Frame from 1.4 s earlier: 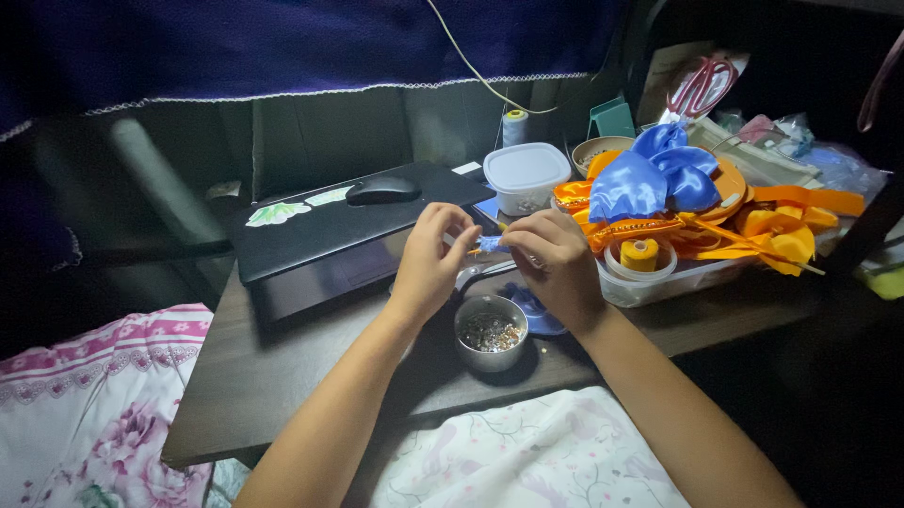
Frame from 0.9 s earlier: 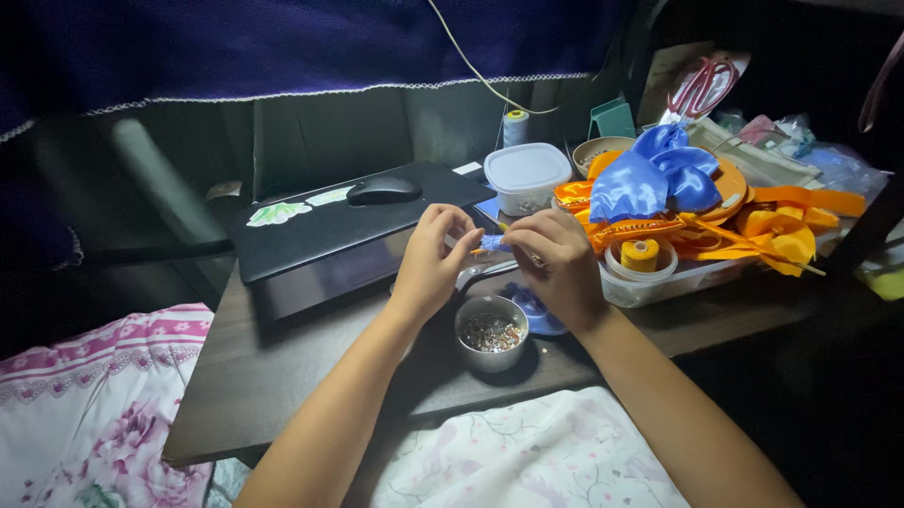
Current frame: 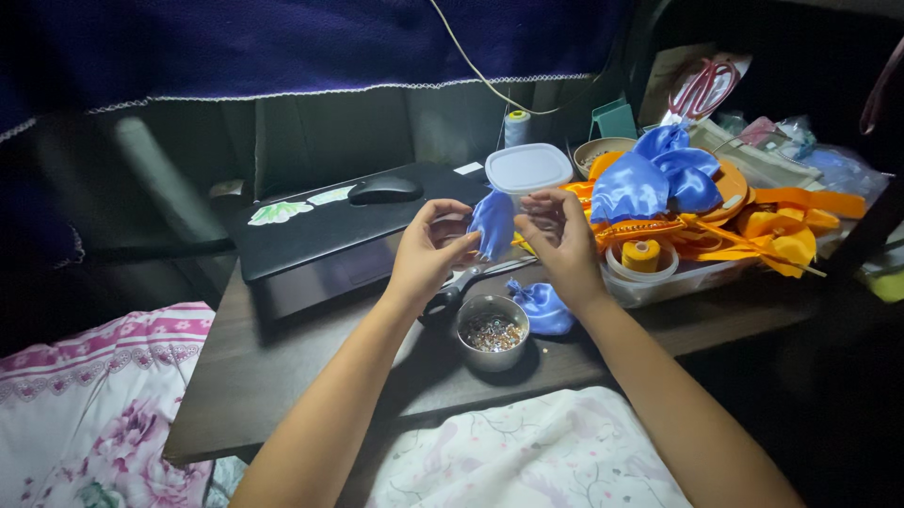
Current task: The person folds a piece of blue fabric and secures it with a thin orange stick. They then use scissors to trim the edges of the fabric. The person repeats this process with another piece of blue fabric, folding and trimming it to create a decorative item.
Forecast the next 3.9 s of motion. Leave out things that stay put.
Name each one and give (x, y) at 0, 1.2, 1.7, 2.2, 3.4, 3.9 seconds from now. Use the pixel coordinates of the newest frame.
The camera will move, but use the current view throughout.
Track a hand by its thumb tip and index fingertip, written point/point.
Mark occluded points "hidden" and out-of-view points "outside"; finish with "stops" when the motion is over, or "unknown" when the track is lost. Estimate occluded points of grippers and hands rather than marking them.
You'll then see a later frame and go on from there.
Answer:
left hand: (476, 235)/(465, 211) (472, 237)/(468, 212) (461, 245)/(478, 225) (468, 245)/(478, 220) (484, 250)/(482, 231) (486, 254)/(470, 206)
right hand: (519, 224)/(533, 196) (519, 231)/(519, 210) (516, 240)/(514, 215) (503, 252)/(507, 229) (511, 246)/(518, 213) (505, 251)/(510, 214)

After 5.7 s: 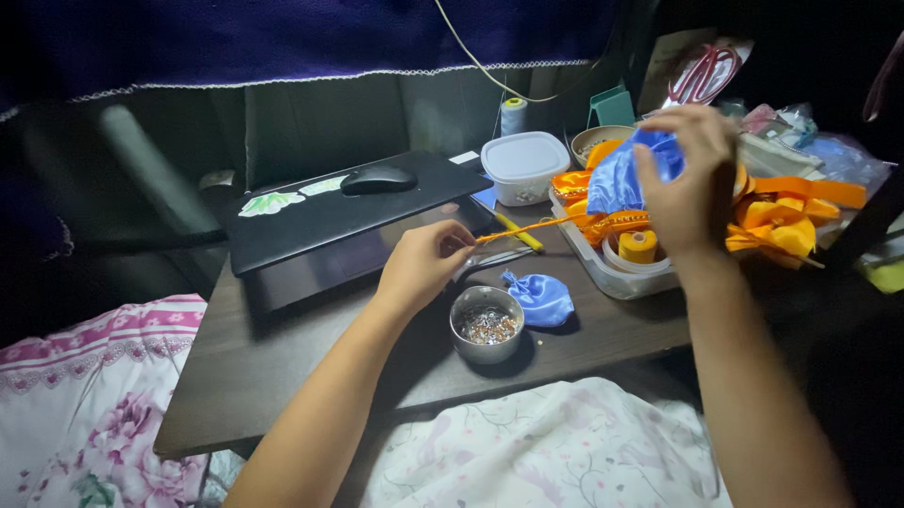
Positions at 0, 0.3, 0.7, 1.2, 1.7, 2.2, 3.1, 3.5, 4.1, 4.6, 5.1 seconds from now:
small blue satin pouch: (540, 299) (540, 299) (534, 301) (527, 280) (524, 237) (552, 210) (556, 201) stops
black-handled scissors: (470, 265) (470, 265) (453, 277) (451, 275) (458, 267) (444, 233) (443, 220) (448, 226) stops
left hand: (471, 251)/(468, 243) (443, 265)/(444, 252) (436, 295)/(440, 262) (435, 297)/(426, 262) (438, 290)/(441, 259) (423, 266)/(420, 244) (418, 258)/(416, 215) (420, 263)/(419, 220) (420, 263)/(420, 223) (422, 265)/(421, 230) (422, 266)/(422, 234)
right hand: (635, 152)/(644, 132) (517, 279)/(507, 256) (520, 287)/(522, 274) (505, 269)/(508, 252) (506, 228)/(504, 203) (552, 183)/(549, 170) (542, 190)/(552, 169) (543, 189)/(554, 173) stops

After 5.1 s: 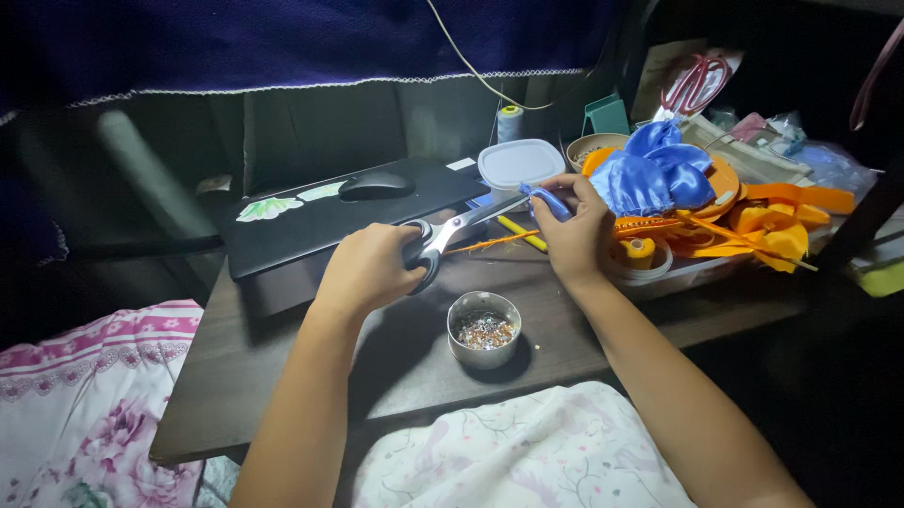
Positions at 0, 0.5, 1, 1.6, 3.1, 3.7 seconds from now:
small blue satin pouch: (549, 203) (551, 205) (535, 223) (509, 244) (487, 259) (478, 234)
black-handled scissors: (445, 233) (444, 233) (440, 269) (438, 286) (446, 290) (446, 290)
left hand: (419, 271)/(419, 238) (418, 270)/(419, 235) (404, 297)/(422, 260) (411, 302)/(432, 276) (469, 237)/(479, 235) (464, 243)/(465, 230)
right hand: (533, 199)/(546, 183) (541, 196)/(550, 182) (532, 202)/(539, 184) (508, 226)/(510, 209) (498, 232)/(501, 219) (494, 232)/(498, 221)

